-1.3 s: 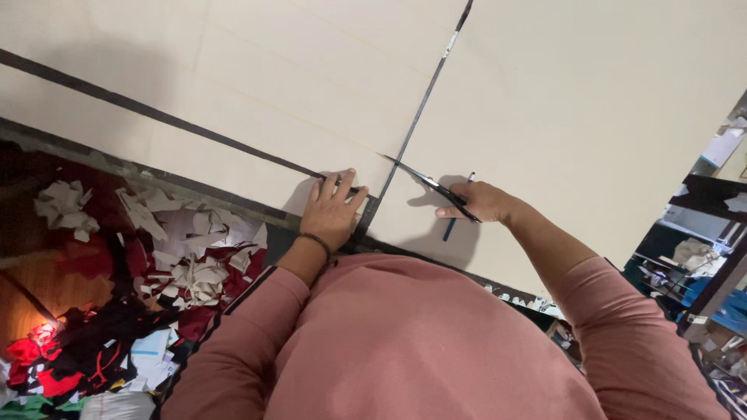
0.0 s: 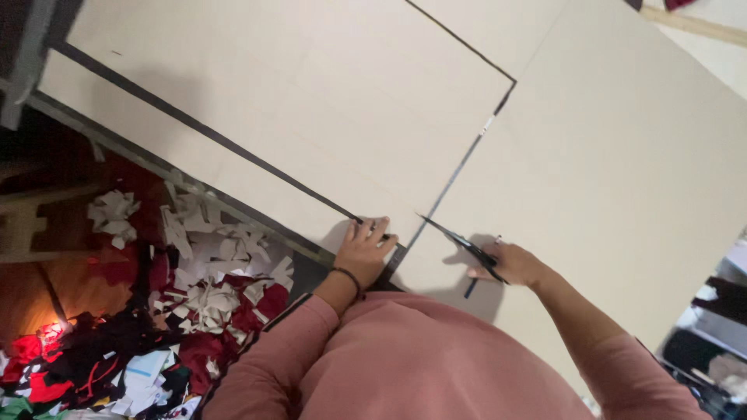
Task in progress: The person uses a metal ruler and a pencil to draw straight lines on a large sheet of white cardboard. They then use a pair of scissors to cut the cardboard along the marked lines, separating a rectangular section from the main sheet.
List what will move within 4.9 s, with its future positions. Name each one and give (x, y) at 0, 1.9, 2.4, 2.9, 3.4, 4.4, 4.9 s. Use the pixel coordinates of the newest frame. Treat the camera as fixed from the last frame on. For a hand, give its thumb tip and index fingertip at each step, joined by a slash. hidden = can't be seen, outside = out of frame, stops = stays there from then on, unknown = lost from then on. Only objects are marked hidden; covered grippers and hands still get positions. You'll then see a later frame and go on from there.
left hand: (385, 250)/(394, 237) (16, 256)/(28, 239) outside outside outside outside outside

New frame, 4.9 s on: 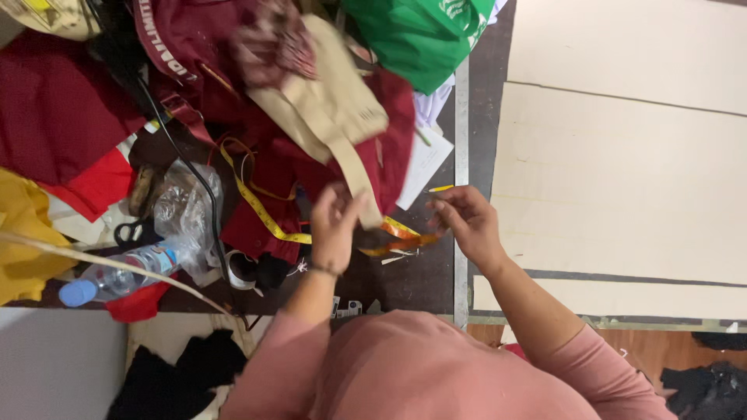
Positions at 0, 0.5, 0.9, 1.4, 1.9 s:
yellow measuring tape: (292, 236) (277, 222) stops
maroon and beige jacket: (333, 117) (360, 163) (359, 168) stops
left hand: (363, 189)/(354, 187) (376, 238)/(368, 228) (367, 239)/(364, 235) stops
right hand: (435, 205)/(437, 197) (390, 237)/(381, 232) (390, 238)/(391, 220) (388, 238)/(390, 227) (387, 234)/(387, 226)

